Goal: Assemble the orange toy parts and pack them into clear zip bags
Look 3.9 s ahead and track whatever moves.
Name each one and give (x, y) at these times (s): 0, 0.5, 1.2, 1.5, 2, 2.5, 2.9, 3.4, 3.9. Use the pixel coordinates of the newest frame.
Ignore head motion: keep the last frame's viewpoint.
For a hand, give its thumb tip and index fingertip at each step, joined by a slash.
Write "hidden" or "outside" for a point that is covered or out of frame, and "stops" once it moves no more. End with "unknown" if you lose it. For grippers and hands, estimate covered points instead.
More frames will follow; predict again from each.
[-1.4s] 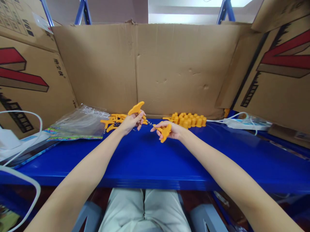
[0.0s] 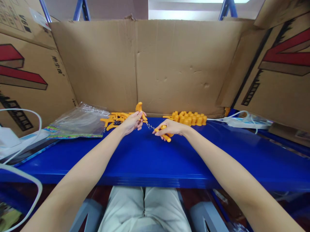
orange T-handle with metal corkscrew: (141, 112) (142, 114) (127, 108) (124, 108) (128, 110) (137, 120) (140, 122) stops
orange T-handle with metal corkscrew: (164, 135) (163, 131) (157, 128) (142, 129) (138, 133) stops
left hand: (144, 112)/(145, 115) (146, 112)/(146, 118) (129, 101)/(133, 107) (126, 104)/(130, 106) (131, 103)/(136, 110) (137, 116)/(140, 117) (141, 120)/(142, 121) stops
right hand: (155, 136)/(153, 135) (155, 134)/(154, 133) (152, 125)/(156, 127) (140, 125)/(141, 125) (153, 129)/(157, 127) (161, 129)/(160, 125) (163, 128)/(161, 125) (159, 127)/(156, 123) (161, 125)/(157, 122)

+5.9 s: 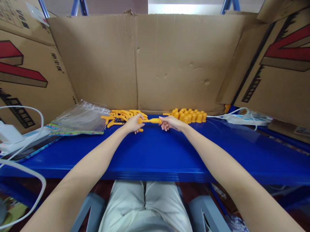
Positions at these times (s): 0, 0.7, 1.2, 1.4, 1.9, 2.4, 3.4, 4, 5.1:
orange T-handle with metal corkscrew: (144, 121) (144, 120) (143, 120) (144, 120) (144, 120) (144, 120) (144, 120) (158, 104) (160, 115)
orange flared plastic sleeve: (156, 121) (155, 119) (155, 119) (155, 119) (155, 120) (155, 120) (155, 120) (168, 105) (165, 119)
left hand: (144, 124)/(144, 120) (144, 124)/(144, 120) (145, 124)/(144, 120) (145, 123)/(144, 120) (145, 123)/(144, 120) (145, 123)/(144, 120) (145, 123)/(144, 120) (145, 119)/(143, 109) (145, 123)/(147, 118)
right hand: (158, 116)/(160, 125) (159, 113)/(158, 120) (159, 121)/(157, 116) (159, 121)/(157, 117) (158, 117)/(160, 123) (159, 114)/(160, 126) (158, 123)/(156, 117) (168, 110)/(169, 104) (165, 122)/(163, 119)

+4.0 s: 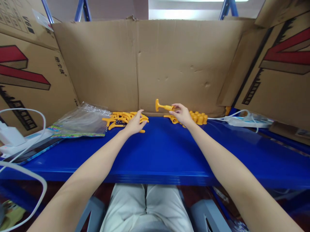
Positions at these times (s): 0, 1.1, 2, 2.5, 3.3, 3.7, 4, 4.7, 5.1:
orange T-handle with metal corkscrew: (159, 106) (161, 118) (166, 115) stops
orange T-handle with metal corkscrew: (142, 131) (142, 131) (142, 131) (143, 130) (143, 119) (145, 119) (147, 122) (150, 128) (151, 128)
orange flared plastic sleeve: (169, 108) (166, 121) (169, 119) (169, 119) (169, 119) hidden hidden hidden hidden
orange flared plastic sleeve: hidden hidden (186, 122) (186, 122) (171, 125) (170, 125) (168, 123) (169, 122) (165, 124)
left hand: (146, 121)/(144, 111) (147, 125)/(148, 120) (147, 125)/(148, 122) (141, 132)/(146, 128) (143, 119)/(145, 117) (146, 124)/(148, 123) (143, 127)/(147, 128) (142, 131)/(148, 134) (144, 130)/(152, 129)
right hand: (169, 112)/(170, 106) (166, 124)/(164, 121) (167, 122)/(166, 117) (186, 117)/(185, 115) (169, 122)/(172, 126) (168, 122)/(171, 123) (166, 127)/(168, 124) (174, 123)/(169, 120) (168, 125)/(163, 123)

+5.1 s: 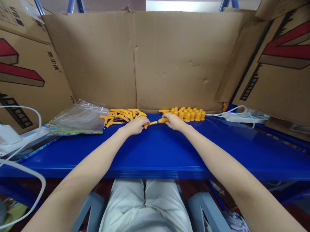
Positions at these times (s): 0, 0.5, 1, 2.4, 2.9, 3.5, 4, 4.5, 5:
orange T-handle with metal corkscrew: (149, 124) (150, 122) (147, 118) (144, 121) stops
orange flared plastic sleeve: (163, 121) (164, 117) (161, 118) (157, 121) stops
left hand: (142, 127)/(150, 126) (149, 119)/(149, 123) (147, 123)/(146, 114) (143, 124)/(143, 121) (146, 124)/(143, 120) stops
right hand: (166, 122)/(161, 120) (167, 118)/(162, 115) (162, 120)/(158, 117) (159, 122)/(160, 120) (159, 118)/(160, 120) stops

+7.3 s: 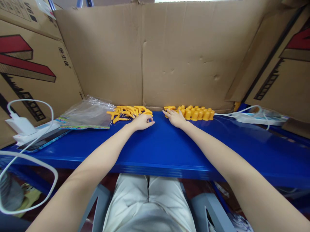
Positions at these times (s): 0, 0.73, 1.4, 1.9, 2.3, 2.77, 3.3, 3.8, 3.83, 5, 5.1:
orange flared plastic sleeve: (188, 116) (188, 115) (188, 116) (188, 108) (178, 124) (183, 119) (179, 115) (174, 117) (175, 117) (176, 120) (175, 120)
left hand: (154, 122)/(153, 123) (154, 123)/(153, 123) (154, 123)/(153, 124) (139, 116)/(137, 112) (139, 119)/(137, 117) (139, 118)/(137, 117) (138, 121)/(135, 118) (131, 119)/(133, 114) (131, 119)/(133, 114) (132, 119)/(130, 114) (132, 118)/(128, 114)
right hand: (169, 117)/(163, 111) (188, 112)/(187, 110) (186, 115)/(187, 112) (185, 108)/(188, 105) (173, 126)/(176, 123) (181, 121)/(182, 116) (180, 117)/(179, 115) (175, 121)/(175, 119) (174, 121)/(174, 119) (174, 123)/(176, 123) (175, 123)/(176, 123)

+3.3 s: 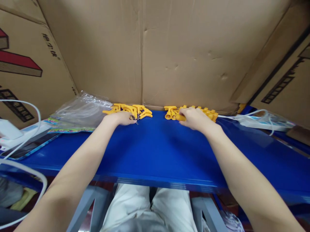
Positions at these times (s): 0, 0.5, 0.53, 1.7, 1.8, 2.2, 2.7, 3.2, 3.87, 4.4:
orange flared plastic sleeve: (181, 118) (176, 120) (176, 120) (177, 122) (176, 122) (175, 123) (174, 123) (165, 120) (166, 124) (166, 124)
orange T-handle with metal corkscrew: hidden hidden hidden hidden hidden (122, 110) (134, 98) (149, 116) (144, 121) (144, 122)
left hand: (137, 122)/(133, 118) (129, 120)/(131, 114) (129, 119)/(131, 114) (131, 119)/(128, 113) (130, 118)/(126, 113) (125, 110)/(124, 108) (133, 100)/(136, 96) (150, 119)/(148, 113) (146, 124)/(143, 122) (147, 125)/(145, 123)
right hand: (182, 120)/(181, 117) (176, 123)/(175, 121) (175, 124)/(175, 121) (175, 126)/(176, 125) (175, 126)/(177, 125) (173, 126)/(174, 125) (172, 127)/(173, 126) (165, 123)/(162, 119) (165, 128)/(164, 125) (165, 127)/(163, 124)

